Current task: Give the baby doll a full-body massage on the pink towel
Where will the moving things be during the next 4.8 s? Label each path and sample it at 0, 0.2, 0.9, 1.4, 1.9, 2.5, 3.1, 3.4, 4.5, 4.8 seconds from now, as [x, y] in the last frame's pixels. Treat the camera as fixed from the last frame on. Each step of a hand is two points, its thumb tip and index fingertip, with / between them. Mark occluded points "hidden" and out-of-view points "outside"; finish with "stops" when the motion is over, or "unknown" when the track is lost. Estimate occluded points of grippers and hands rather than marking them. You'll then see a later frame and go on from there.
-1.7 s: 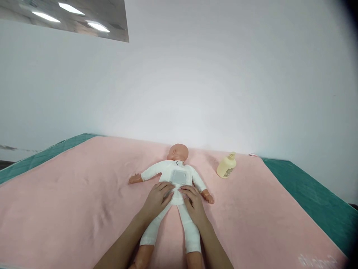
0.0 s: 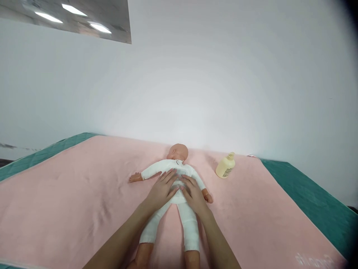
left hand: [177, 187]/[180, 175] [179, 178]/[181, 171] [177, 178]/[180, 173] [177, 177]/[179, 170] [176, 176]/[179, 169] [176, 176]/[179, 170] [175, 181]/[179, 176] [171, 193]/[175, 196] [175, 194]/[177, 195] [178, 194]/[176, 196]
right hand: [182, 187]/[179, 179] [183, 175]/[178, 173] [183, 175]/[178, 173] [181, 175]/[177, 170] [181, 176]/[178, 169] [178, 175]/[177, 168] [184, 184]/[183, 174] [187, 200]/[181, 192] [184, 201]/[178, 194] [182, 199]/[177, 197]

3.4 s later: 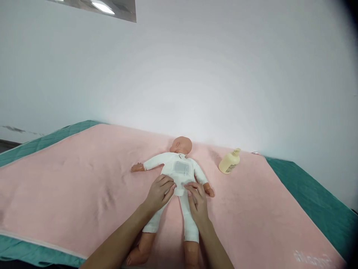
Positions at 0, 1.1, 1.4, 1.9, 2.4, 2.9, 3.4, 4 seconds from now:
left hand: [174, 185]/[177, 188] [178, 186]/[179, 187] [181, 186]/[178, 188] [176, 184]/[180, 182] [178, 184]/[179, 183] [173, 180]/[178, 175] [175, 180]/[178, 175] [179, 169]/[181, 171]
right hand: [189, 192]/[183, 185] [185, 193]/[180, 186] [184, 191]/[179, 188] [185, 193]/[181, 183] [184, 190]/[179, 183] [186, 186]/[182, 178] [187, 182]/[182, 177] [187, 167]/[181, 170]

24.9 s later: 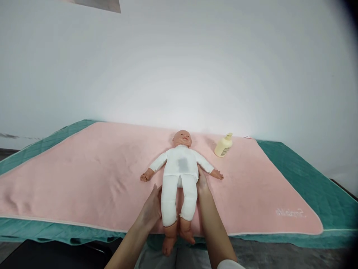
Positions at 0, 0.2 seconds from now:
left hand: [157, 182]/[173, 181] [166, 197]/[162, 184]

